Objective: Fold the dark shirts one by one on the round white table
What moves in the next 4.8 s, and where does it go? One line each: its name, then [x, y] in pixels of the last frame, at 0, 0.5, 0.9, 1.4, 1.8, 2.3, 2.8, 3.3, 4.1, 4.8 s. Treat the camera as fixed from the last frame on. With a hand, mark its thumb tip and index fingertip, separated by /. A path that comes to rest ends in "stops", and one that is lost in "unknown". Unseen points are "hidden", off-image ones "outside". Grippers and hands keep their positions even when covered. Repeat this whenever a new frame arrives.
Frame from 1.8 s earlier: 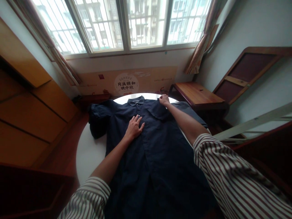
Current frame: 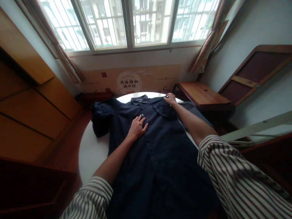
left hand: [148, 124]/[145, 118] [146, 123]/[146, 119] [142, 189]/[143, 179] [97, 217]/[111, 208] [100, 211]/[112, 204] outside [102, 114]/[96, 113] [102, 104]/[103, 95] [132, 124]/[129, 122] [118, 103]/[117, 102]
right hand: [164, 98]/[165, 95] [194, 154]/[198, 155] [219, 185]/[221, 177] [199, 212]/[196, 203] outside/[137, 216] outside [107, 165]/[107, 148] [108, 168]/[105, 153] [108, 168]/[106, 153] [108, 170]/[104, 159]

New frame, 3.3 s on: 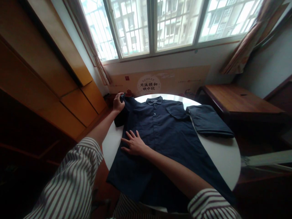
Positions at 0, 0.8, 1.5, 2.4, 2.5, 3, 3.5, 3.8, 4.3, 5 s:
left hand: [123, 101]/[124, 94] [144, 121]/[142, 119] [135, 101]/[134, 101] [123, 185]/[129, 172] [119, 189]/[127, 179] [119, 185]/[127, 181] [122, 189]/[128, 183] [120, 185]/[126, 182] [113, 181]/[114, 187] [108, 173]/[110, 179]
right hand: [121, 149]/[121, 139] [122, 149]/[121, 139] [121, 151]/[119, 142] [182, 189]/[176, 177] [193, 212]/[180, 190] [145, 207]/[146, 196] [150, 199]/[149, 197] [155, 202]/[155, 203] [166, 207]/[166, 213] [167, 202]/[165, 210]

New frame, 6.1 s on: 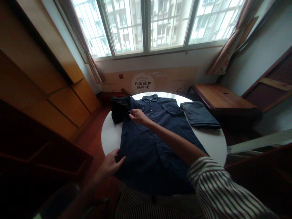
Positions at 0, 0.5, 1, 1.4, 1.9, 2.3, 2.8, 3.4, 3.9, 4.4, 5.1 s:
navy button-up shirt: [155, 130] [155, 130] [172, 126] [176, 129] [176, 127] [176, 129] [171, 129] [171, 129] [171, 131] [166, 127] [160, 124]
left hand: [126, 156]/[123, 155] [131, 170]/[134, 156] [186, 167]/[192, 157] [215, 181]/[214, 181] [170, 137]/[169, 142] [164, 119]/[161, 118] [159, 128]/[153, 125] [161, 180]/[161, 167] [153, 137]/[151, 138] [155, 99]/[153, 101] [152, 98]/[149, 96]
right hand: [130, 116]/[131, 116] [129, 107]/[131, 101] unknown

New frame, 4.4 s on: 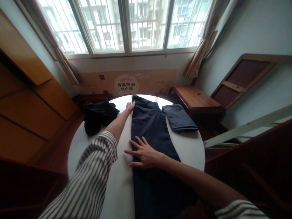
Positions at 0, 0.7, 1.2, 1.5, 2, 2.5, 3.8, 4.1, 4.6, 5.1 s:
navy button-up shirt: [150, 132] [144, 129] [145, 132] [144, 135] [145, 135] [144, 131] stops
left hand: [137, 102]/[135, 105] [134, 102]/[131, 100] [134, 137]/[135, 136] [138, 208]/[141, 188] [132, 204]/[140, 196] [130, 130]/[132, 130] [147, 105]/[145, 103] [135, 109]/[132, 105] [132, 108]/[132, 106] [136, 108]/[134, 104]
right hand: [130, 168]/[124, 151] [121, 183]/[112, 163] [155, 142]/[159, 144] [163, 145]/[166, 147] [138, 135]/[139, 130] [122, 149]/[123, 137] [119, 186]/[118, 154] [118, 182]/[117, 154] [118, 181]/[117, 154] [129, 142]/[128, 131]

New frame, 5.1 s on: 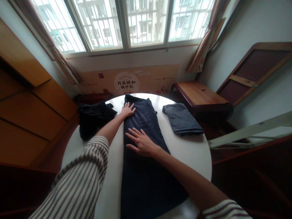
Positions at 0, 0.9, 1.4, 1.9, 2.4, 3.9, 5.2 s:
navy button-up shirt: [143, 132] [143, 132] [143, 132] [143, 132] [143, 132] [143, 132] [138, 152]
left hand: [135, 108]/[133, 103] [136, 108]/[134, 103] [155, 112]/[154, 107] [157, 109]/[154, 104] [153, 108]/[153, 104] [113, 196]/[126, 200] [91, 180]/[91, 187]
right hand: [126, 148]/[125, 135] [119, 162]/[121, 141] [119, 176]/[120, 150] [122, 170]/[121, 152] [146, 122]/[148, 114] [175, 197]/[166, 177] [183, 181]/[179, 177]

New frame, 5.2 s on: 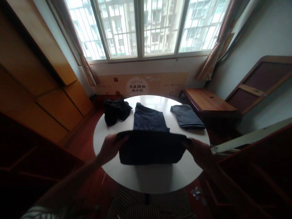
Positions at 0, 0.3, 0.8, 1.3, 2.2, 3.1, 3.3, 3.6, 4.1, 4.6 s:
navy button-up shirt: [151, 137] [151, 126] [150, 125] [149, 123] [149, 124] stops
left hand: [127, 138]/[125, 144] [138, 103]/[137, 106] [138, 105]/[137, 104] [137, 115]/[137, 118] [137, 136]/[134, 139] [146, 114]/[146, 110] [146, 114]/[146, 110] [145, 110]/[145, 107] stops
right hand: [184, 143]/[182, 146] [163, 107]/[163, 110] [158, 107]/[159, 107] [148, 132]/[148, 124] [162, 126]/[160, 122] [136, 155]/[135, 138] [143, 132]/[142, 127] [151, 137]/[152, 126] [150, 122]/[149, 119] [155, 117]/[157, 113]

